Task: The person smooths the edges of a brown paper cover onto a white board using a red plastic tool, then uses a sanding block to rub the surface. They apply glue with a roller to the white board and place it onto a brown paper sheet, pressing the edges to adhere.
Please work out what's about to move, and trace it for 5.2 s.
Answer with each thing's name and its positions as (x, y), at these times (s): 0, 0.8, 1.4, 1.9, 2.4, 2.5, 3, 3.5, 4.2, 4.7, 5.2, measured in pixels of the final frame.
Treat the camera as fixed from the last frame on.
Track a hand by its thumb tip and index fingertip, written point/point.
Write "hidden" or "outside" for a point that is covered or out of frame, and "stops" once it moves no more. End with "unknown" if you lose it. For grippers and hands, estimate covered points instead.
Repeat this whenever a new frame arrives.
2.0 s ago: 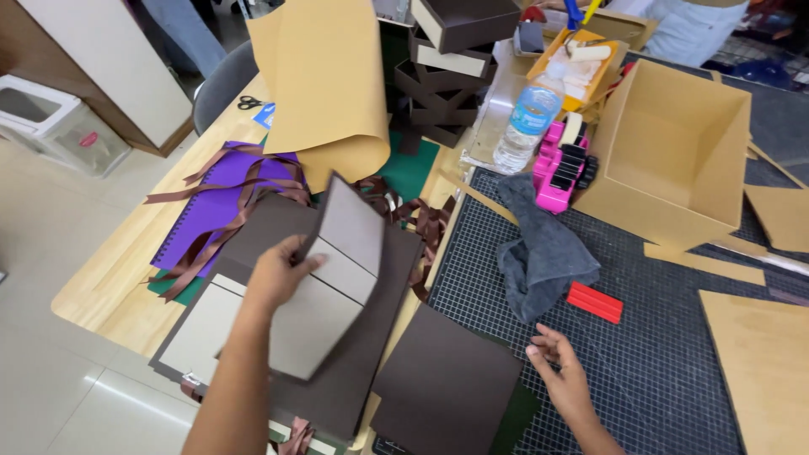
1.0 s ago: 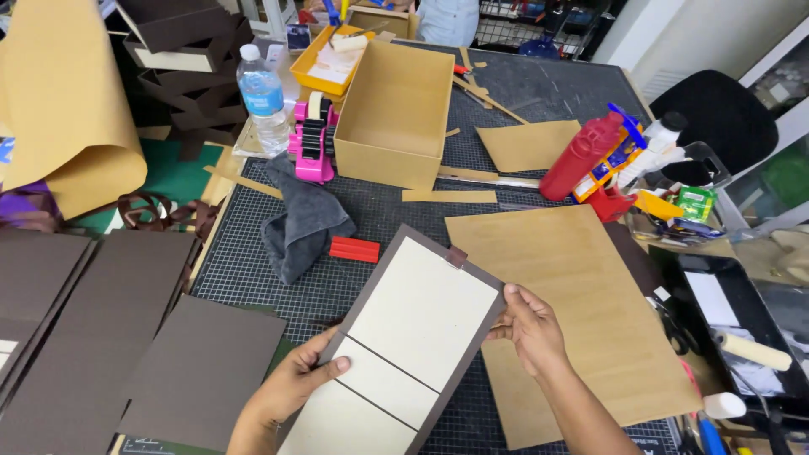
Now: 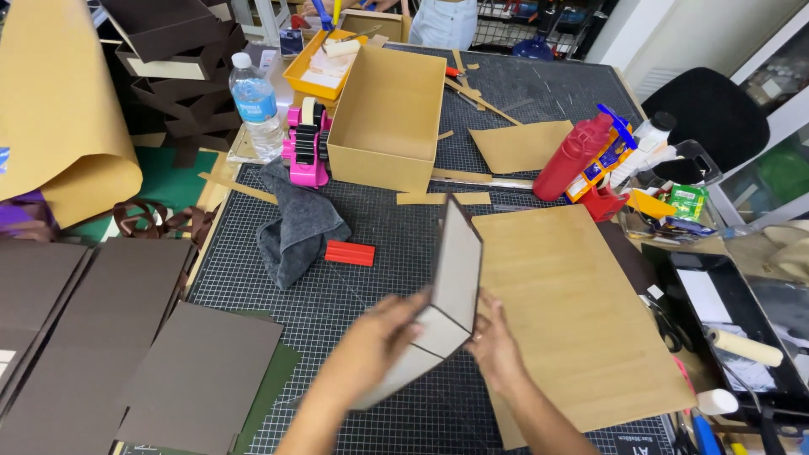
brown paper-covered folding board with ribbons: (436, 316) (489, 327) (555, 315) (594, 351) (514, 322) (504, 321) (470, 338) (446, 334) (425, 331) (429, 351) (423, 385)
left hand: (417, 335)/(435, 293) (519, 450)/(528, 384) outside/(518, 450) (465, 353)/(442, 359) (417, 296)/(423, 272) (415, 295)/(420, 279) (396, 283)/(398, 291) (413, 288)/(413, 274) (410, 313)/(383, 279) (415, 315)/(383, 290) (400, 349)/(367, 324)
right hand: (502, 298)/(477, 285) (486, 284)/(452, 260) (556, 265)/(532, 243) (676, 303)/(647, 267) (594, 390)/(601, 393) (572, 383)/(576, 386) (507, 362)/(518, 379) (487, 369)/(488, 365) (664, 216)/(659, 207) (634, 230)/(636, 220) (613, 189)/(601, 182)

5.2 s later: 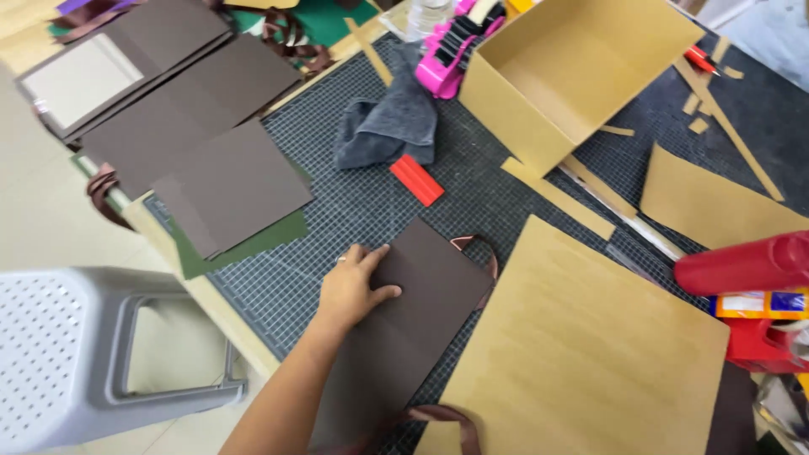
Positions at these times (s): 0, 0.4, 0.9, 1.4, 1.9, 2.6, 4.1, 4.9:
brown paper-covered folding board with ribbons: (389, 341) (384, 346) (378, 346) (372, 345) (375, 346) (380, 348) stops
small brown sanding block: hidden (451, 293) (404, 247) (405, 242) (411, 239) (413, 241) (413, 240) (438, 244)
left hand: (396, 294)/(385, 250) (383, 310)/(381, 284) (377, 310)/(384, 299) (371, 310)/(382, 295) (370, 309)/(383, 296) (381, 309)/(387, 298) stops
right hand: (794, 333)/(784, 314) (455, 287)/(457, 267) (395, 243)/(411, 237) (396, 235)/(413, 235) (401, 232)/(419, 231) (404, 235)/(418, 231) (405, 235)/(417, 233) (434, 235)/(451, 233)

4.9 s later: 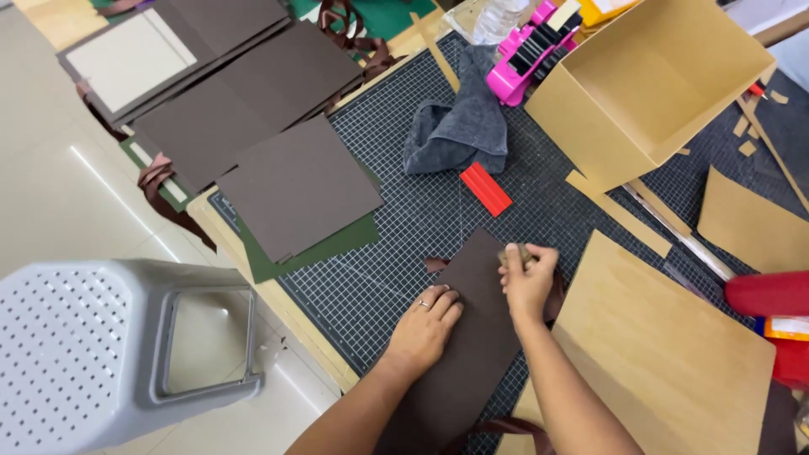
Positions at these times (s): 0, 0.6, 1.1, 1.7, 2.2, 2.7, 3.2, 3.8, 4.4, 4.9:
small brown sanding block: (513, 257) (516, 253) (481, 256) (479, 256) (475, 252) (475, 253) (478, 252) (485, 245) (476, 252) (485, 249)
left hand: (458, 317)/(459, 307) (474, 314)/(467, 265) (462, 336)/(462, 299) stops
right hand: (512, 248)/(527, 247) (510, 249)/(522, 240) (466, 253)/(476, 251) (464, 251)/(473, 249) (463, 249)/(470, 247) (462, 250)/(469, 246) (467, 249)/(473, 246) (475, 241)/(482, 239) (464, 249)/(472, 246) (474, 243)/(482, 242)

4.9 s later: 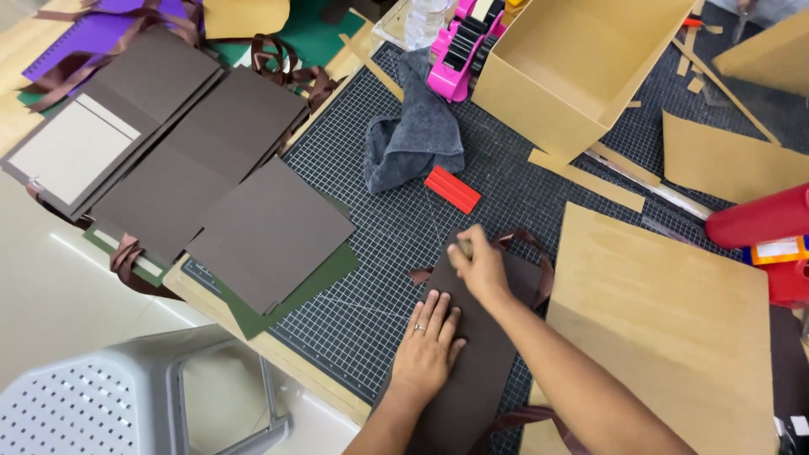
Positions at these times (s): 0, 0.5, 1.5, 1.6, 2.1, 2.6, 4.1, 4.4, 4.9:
brown paper-covered folding board with ribbons: (464, 360) (460, 359) (447, 360) (446, 359) (444, 362) (450, 359) (448, 358) (448, 358) (452, 352)
small brown sanding block: (464, 249) (506, 258) (519, 331) (515, 331) (448, 350) (445, 352) (475, 319) (514, 343) (500, 408)
left hand: (466, 339)/(457, 306) (492, 340)/(490, 298) (390, 350)/(392, 336) (406, 338)/(402, 324) (418, 440)/(413, 348) (420, 439)/(415, 344) outside outside/(343, 447) (409, 452)/(403, 447)
right hand: (452, 246)/(459, 243) (504, 249)/(515, 245) (516, 329)/(518, 314) (514, 330)/(517, 313) (439, 359)/(449, 340) (440, 357)/(445, 340) (473, 319)/(479, 303) (512, 347)/(516, 324) (493, 426)/(493, 395)

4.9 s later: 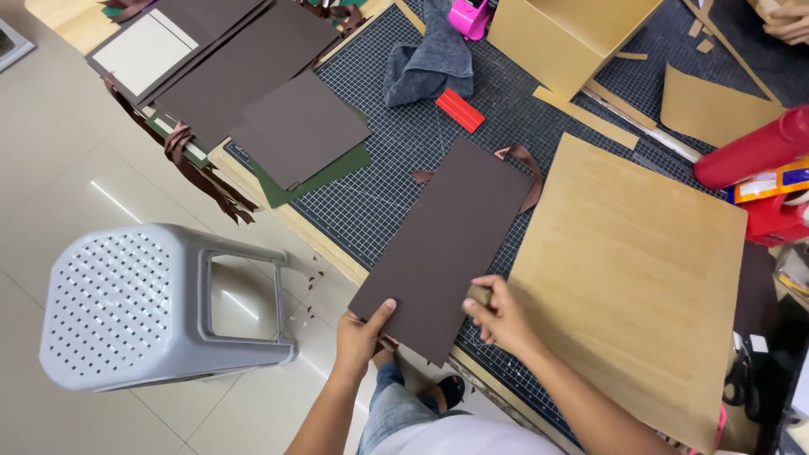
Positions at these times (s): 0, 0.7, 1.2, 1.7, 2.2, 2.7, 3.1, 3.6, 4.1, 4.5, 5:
brown paper-covered folding board with ribbons: (442, 248) (445, 228) (445, 225) (438, 226) (437, 226) (436, 224) (441, 224) (439, 232) (437, 230) (438, 227) (431, 233)
small brown sanding block: (479, 294) (470, 281) (467, 296) (473, 275) (468, 288) (472, 274) (474, 237) (474, 240) (464, 233) (404, 295) (463, 189)
left hand: (394, 300)/(390, 306) (452, 336)/(441, 263) (455, 333)/(441, 262) (456, 332)/(437, 261) (455, 332)/(437, 261) (456, 328)/(437, 259) (460, 326)/(442, 260) (470, 338)/(467, 291) (355, 299)/(335, 285) (375, 295)/(352, 293) (362, 284)/(332, 267)
right hand: (470, 307)/(474, 286) (461, 289)/(463, 276) (458, 305)/(459, 294) (464, 278)/(468, 267) (459, 294)/(462, 283) (464, 279)/(469, 268) (467, 242)/(475, 229) (465, 242)/(474, 230) (455, 234)/(462, 223) (392, 302)/(400, 289) (454, 185)/(464, 178)

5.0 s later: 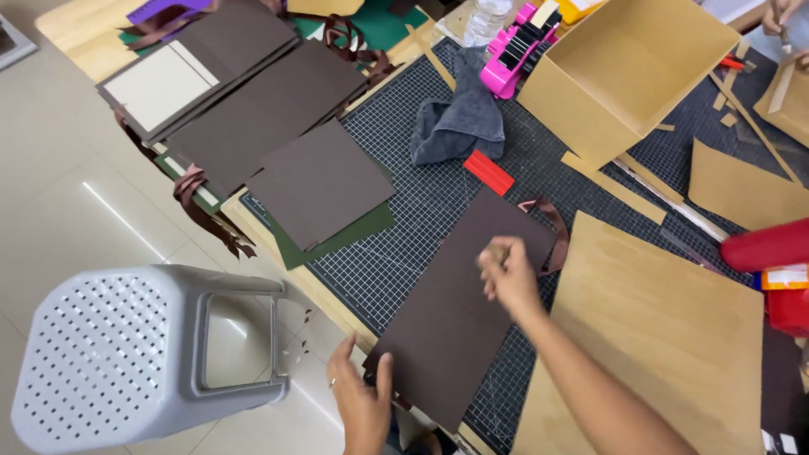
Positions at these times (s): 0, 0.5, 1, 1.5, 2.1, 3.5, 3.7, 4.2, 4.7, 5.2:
brown paper-covered folding board with ribbons: (461, 306) (461, 301) (463, 298) (462, 297) (460, 301) (462, 293) (459, 291) (474, 294) (562, 150) (571, 406)
small brown sanding block: (494, 257) (479, 238) (484, 207) (485, 194) (485, 194) hidden hidden hidden hidden hidden
left hand: (385, 359)/(352, 337) (482, 315)/(471, 270) (484, 314)/(471, 268) (482, 313)/(471, 266) (481, 317)/(470, 271) (464, 290)/(424, 244) (482, 290)/(442, 238) (475, 261)/(443, 233) (569, 163)/(590, 144) (612, 366)/(634, 386)
right hand: (485, 253)/(494, 244) (469, 239)/(474, 231) (476, 204)/(482, 203) (478, 194)/(484, 189) (478, 196)/(482, 192) outside outside (510, 310)/(528, 292) (562, 357)/(540, 359) outside

